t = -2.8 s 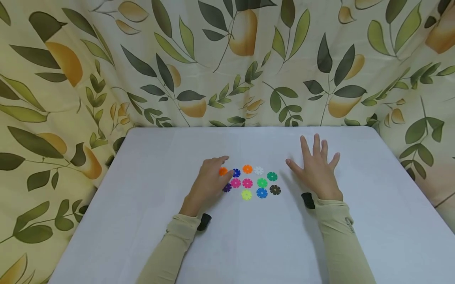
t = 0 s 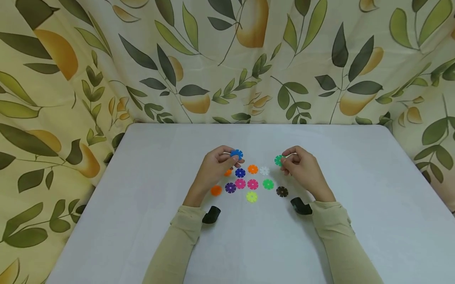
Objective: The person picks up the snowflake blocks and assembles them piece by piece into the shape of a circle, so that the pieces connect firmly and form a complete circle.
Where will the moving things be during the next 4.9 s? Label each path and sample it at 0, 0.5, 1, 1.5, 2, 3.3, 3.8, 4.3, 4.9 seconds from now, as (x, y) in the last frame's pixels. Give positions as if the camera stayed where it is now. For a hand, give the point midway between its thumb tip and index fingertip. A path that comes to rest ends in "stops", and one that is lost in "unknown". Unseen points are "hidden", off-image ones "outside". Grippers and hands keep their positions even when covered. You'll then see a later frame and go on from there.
light blue snowflake block: (237, 155) (245, 160) (251, 163) (249, 164) (250, 166) (239, 164) (230, 162) (232, 163) (242, 170)
teal green snowflake block: (279, 160) (266, 158) (259, 162) (258, 163) (257, 164) (244, 156) (235, 153) (236, 153) (246, 162)
white snowflake block: (264, 170) (264, 170) (264, 170) (264, 170) (264, 170) (264, 170) (264, 170) (266, 172) (271, 159)
left hand: (246, 157) (253, 163) (257, 166) (257, 169) (257, 170) (249, 159) (240, 154) (241, 155) (253, 163)
right hand: (291, 158) (276, 155) (269, 159) (268, 161) (266, 163) (273, 160) (272, 169) (276, 171) (275, 162)

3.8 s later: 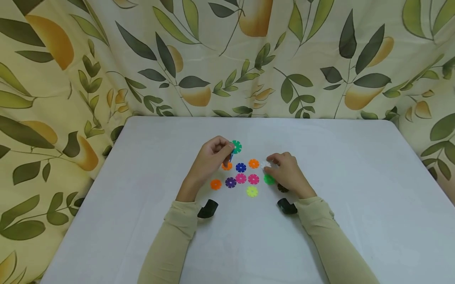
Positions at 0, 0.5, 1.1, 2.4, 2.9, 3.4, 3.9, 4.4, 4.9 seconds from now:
light blue snowflake block: (230, 156) (233, 157) (242, 164) (244, 170) (242, 171) (241, 171) (239, 171) (239, 170) (229, 166)
teal green snowflake block: (236, 147) (236, 147) (247, 156) (251, 164) (250, 165) (249, 164) (249, 166) (247, 164) (235, 158)
white snowflake block: (266, 166) (267, 167) (273, 153) (260, 158) (258, 160) (259, 159) (257, 161) (254, 157) (243, 151)
left hand: (241, 148) (242, 149) (254, 158) (259, 162) (259, 163) (258, 162) (258, 163) (254, 164) (243, 153)
right hand: (274, 164) (277, 166) (277, 157) (268, 164) (266, 165) (264, 163) (262, 167) (264, 161) (258, 155)

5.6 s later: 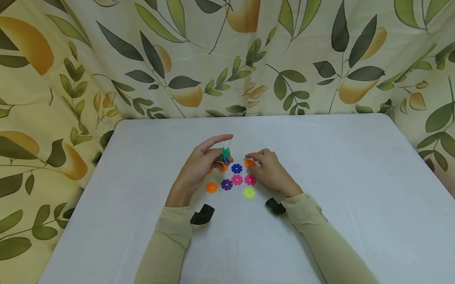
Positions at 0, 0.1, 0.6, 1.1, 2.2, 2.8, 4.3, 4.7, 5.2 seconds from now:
light blue snowflake block: (225, 161) (226, 163) (228, 163) (233, 167) (230, 168) (227, 169) (218, 174) (213, 171) (198, 168)
teal green snowflake block: (225, 152) (226, 155) (230, 155) (235, 158) (236, 164) (236, 164) (217, 164) (211, 161) (196, 158)
white snowflake block: (227, 144) (228, 146) (233, 146) (238, 148) (243, 154) (241, 156) (222, 156) (214, 152) (198, 149)
orange snowflake block: (249, 163) (250, 163) (255, 166) (259, 155) (253, 154) (250, 155) (230, 150) (221, 146) (204, 142)
left hand: (235, 142) (237, 143) (241, 144) (246, 149) (251, 155) (250, 154) (235, 149) (224, 145) (209, 142)
right hand: (255, 163) (255, 164) (262, 166) (266, 154) (261, 149) (258, 152) (253, 153) (252, 159) (244, 175)

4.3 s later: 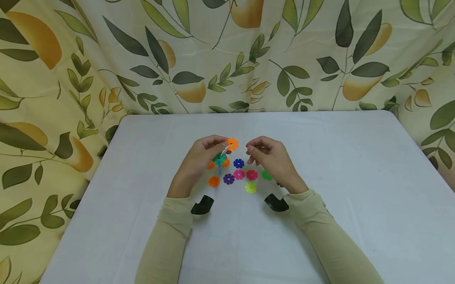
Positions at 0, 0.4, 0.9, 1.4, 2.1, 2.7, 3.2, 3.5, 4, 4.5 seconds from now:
light blue snowflake block: (220, 168) (215, 166) (201, 162) (208, 165) (221, 171) (227, 176) (228, 177) (229, 178) (233, 179) (231, 167)
teal green snowflake block: (220, 159) (213, 155) (199, 152) (205, 155) (218, 161) (225, 166) (226, 167) (228, 168) (229, 169) (221, 161)
white snowflake block: (225, 151) (217, 147) (201, 143) (208, 147) (222, 153) (230, 157) (231, 158) (233, 159) (232, 160) (220, 151)
orange snowflake block: (232, 144) (223, 140) (207, 136) (214, 139) (227, 146) (236, 151) (238, 153) (240, 153) (238, 154) (222, 143)
pink snowflake block: (239, 174) (239, 174) (238, 174) (241, 174) (251, 155) (247, 149) (246, 150) (248, 152) (245, 148) (226, 136)
left hand: (237, 144) (227, 139) (212, 137) (218, 140) (232, 147) (241, 151) (244, 152) (246, 152) (244, 149) (228, 138)
right hand: (255, 148) (254, 154) (246, 170) (247, 174) (260, 155) (256, 152) (254, 153) (255, 154) (256, 149) (255, 154)

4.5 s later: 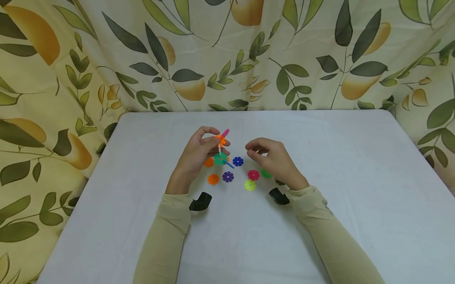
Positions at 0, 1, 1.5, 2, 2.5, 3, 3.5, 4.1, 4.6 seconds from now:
light blue snowflake block: (230, 165) (234, 163) (230, 166) (229, 169) (232, 174) (234, 181) (233, 183) (235, 183) (238, 184)
teal green snowflake block: (220, 159) (224, 160) (220, 162) (219, 164) (224, 167) (228, 173) (228, 174) stops
white snowflake block: (220, 149) (221, 151) (218, 154) (218, 155) (222, 158) (229, 164) (230, 165) stops
orange snowflake block: (222, 141) (220, 144) (218, 147) (218, 147) (223, 151) (232, 157) (235, 158) stops
pink snowflake block: (225, 133) (222, 135) (222, 137) (223, 138) (228, 141) (238, 147) (242, 150) stops
dark blue snowflake block: (237, 161) (237, 161) (237, 164) (245, 165) (260, 150) (256, 143) (252, 147) stops
left hand: (228, 135) (230, 132) (230, 133) (232, 134) (237, 137) (247, 147) (251, 150) stops
right hand: (255, 152) (246, 166) (244, 167) (250, 166) (269, 150) (266, 143) (261, 145) stops

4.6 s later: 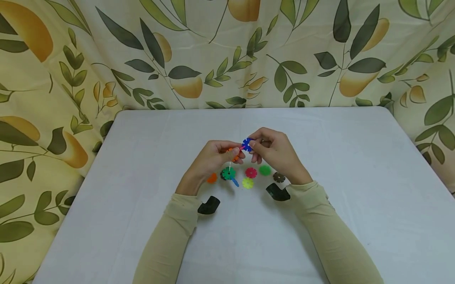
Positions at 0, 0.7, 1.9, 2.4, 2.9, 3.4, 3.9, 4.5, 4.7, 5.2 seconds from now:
light blue snowflake block: (235, 182) (235, 186) (218, 180) (222, 182) (230, 184) (238, 186) (244, 189) (245, 190) (244, 191) (240, 195)
teal green snowflake block: (228, 174) (226, 177) (207, 173) (212, 177) (220, 180) (227, 183) (233, 185) (232, 186) (232, 187) (229, 190)
white snowflake block: (230, 166) (228, 168) (204, 164) (208, 169) (215, 171) (222, 175) (228, 177) (228, 178) (227, 178) (225, 181)
orange snowflake block: (233, 156) (228, 160) (203, 155) (205, 159) (212, 163) (220, 167) (223, 169) (224, 169) (224, 169) (223, 172)
pink snowflake block: (240, 148) (235, 152) (208, 145) (209, 149) (217, 154) (223, 157) (226, 159) (227, 159) (227, 160) (226, 164)
dark blue snowflake block: (247, 145) (241, 146) (213, 139) (215, 143) (222, 148) (227, 149) (232, 151) (233, 152) (234, 153) (233, 157)
orange snowflake block: hidden hidden (221, 157) (224, 157) (236, 158) (246, 148) (244, 146) (242, 147) (241, 149) (239, 153)
left hand: (250, 149) (247, 148) (221, 135) (223, 139) (229, 145) (234, 147) (238, 149) (241, 149) (242, 150) (241, 153)
right hand: (257, 143) (250, 144) (228, 157) (233, 158) (245, 156) (255, 149) (253, 148) (251, 150) (251, 152) (249, 156)

